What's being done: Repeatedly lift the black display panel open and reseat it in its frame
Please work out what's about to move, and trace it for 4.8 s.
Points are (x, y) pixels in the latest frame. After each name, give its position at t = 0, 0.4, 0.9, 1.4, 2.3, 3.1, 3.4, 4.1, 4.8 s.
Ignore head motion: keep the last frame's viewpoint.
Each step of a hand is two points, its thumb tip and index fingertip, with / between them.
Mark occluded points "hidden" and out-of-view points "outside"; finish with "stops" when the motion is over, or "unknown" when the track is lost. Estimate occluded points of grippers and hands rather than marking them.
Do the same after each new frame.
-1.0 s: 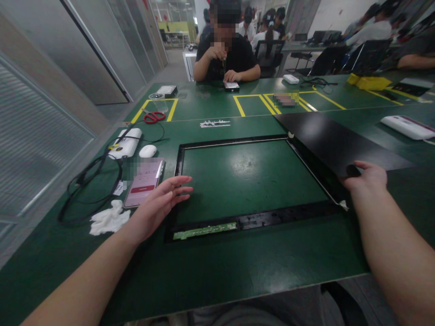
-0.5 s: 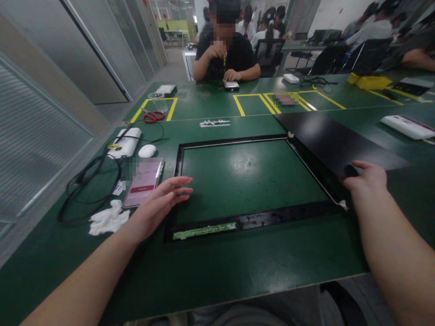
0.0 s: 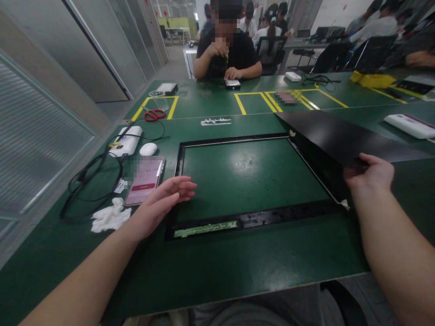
black display panel: (341, 139) (344, 130) (279, 152) (247, 164) (239, 170) (243, 171) (244, 171) stops
left hand: (181, 192)/(191, 180) (179, 187)/(187, 177) (160, 169)/(181, 169) (159, 172)/(166, 161) (167, 179)/(167, 165) (180, 183)/(179, 169) (180, 184)/(180, 169) (182, 190)/(182, 173) (186, 191)/(182, 174)
right hand: (357, 157)/(370, 154) (378, 154)/(395, 139) (364, 157)/(370, 145) (320, 155)/(312, 151) (320, 160)/(325, 150) (321, 161)/(326, 151) (315, 163)/(322, 151) (314, 165)/(317, 154) (315, 165)/(314, 156)

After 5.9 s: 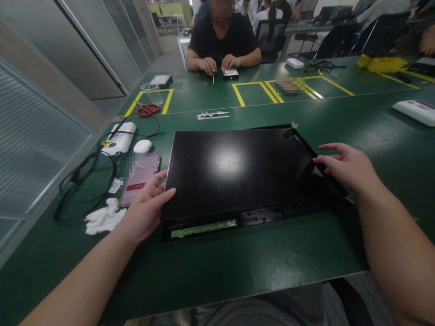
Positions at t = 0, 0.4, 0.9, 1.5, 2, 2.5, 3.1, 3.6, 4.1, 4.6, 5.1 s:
left hand: (183, 190)/(176, 172) (183, 191)/(177, 174) (186, 195)/(178, 174) (185, 192)/(177, 175) (187, 193)/(179, 176) (183, 190)/(177, 172) (185, 196)/(183, 179) (185, 197)/(181, 180) (187, 198)/(180, 180) stops

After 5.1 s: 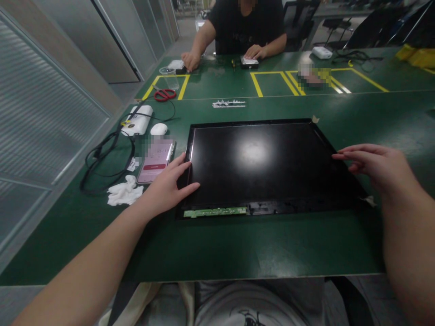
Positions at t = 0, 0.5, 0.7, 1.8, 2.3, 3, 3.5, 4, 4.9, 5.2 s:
left hand: (200, 185)/(194, 164) (204, 199)/(202, 168) (204, 205)/(207, 174) (201, 200)/(212, 185) (200, 200)/(212, 192) (202, 194)/(208, 172) (197, 199)/(208, 177) (197, 199)/(209, 186) (192, 181)/(203, 173) (193, 180)/(203, 171)
right hand: (339, 154)/(339, 153) (327, 172)/(327, 153) (326, 189)/(316, 155) (322, 194)/(311, 156) (322, 192)/(310, 157) (320, 164)/(320, 150) (319, 163)/(318, 151) (319, 162)/(318, 151) (327, 162)/(321, 152) (327, 159)/(322, 151)

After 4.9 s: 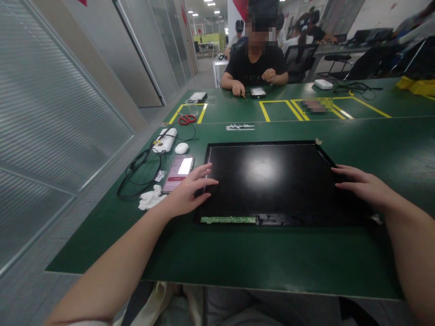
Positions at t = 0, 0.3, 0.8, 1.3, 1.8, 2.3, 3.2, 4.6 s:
black display panel: (273, 177) (273, 177) (271, 179) (267, 178) (266, 181) (267, 178) stops
left hand: (208, 192)/(218, 186) (209, 192)/(217, 184) (209, 188)/(212, 176) (209, 187)/(211, 175) (207, 189)/(206, 176) (206, 183)/(206, 169) (215, 184)/(209, 170) (210, 185)/(209, 166)
right hand: (334, 182)/(328, 172) (334, 179)/(329, 171) (334, 176)/(328, 171) (332, 175)/(326, 173) (333, 177)/(326, 173) (331, 178)/(325, 171) (334, 177)/(328, 171) (332, 174)/(333, 164)

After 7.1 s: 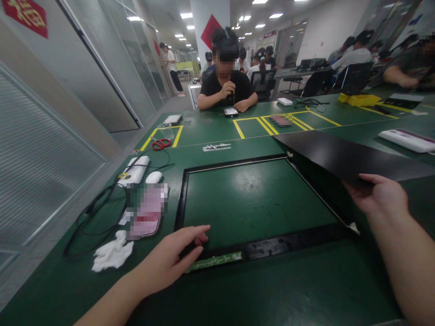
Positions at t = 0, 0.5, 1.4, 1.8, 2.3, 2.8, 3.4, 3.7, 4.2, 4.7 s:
black display panel: hidden (343, 156) (346, 156) (348, 156) (335, 145) (276, 182) (238, 199) (236, 200) (246, 203) (246, 203)
left hand: (198, 248)/(212, 229) (198, 248)/(213, 231) (199, 248)/(214, 233) (199, 248)/(214, 233) (190, 221)/(195, 209) (168, 205)/(186, 199) (167, 217)/(171, 193) (168, 217)/(168, 191) (180, 220)/(182, 196) (178, 218)/(181, 197)

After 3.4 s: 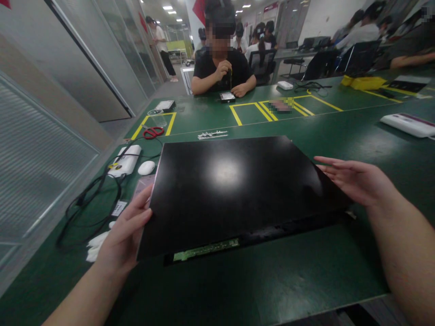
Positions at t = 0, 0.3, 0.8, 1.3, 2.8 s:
black display panel: (235, 187) (232, 188) (242, 191) stops
left hand: (158, 207)/(162, 182) (159, 207)/(160, 181) (173, 210)/(175, 185) (172, 208)/(175, 187) (182, 209)/(179, 186)
right hand: (328, 167)/(315, 159) (323, 170)/(314, 158) (318, 170)/(315, 159) (312, 176)/(306, 167) (309, 176)/(306, 174)

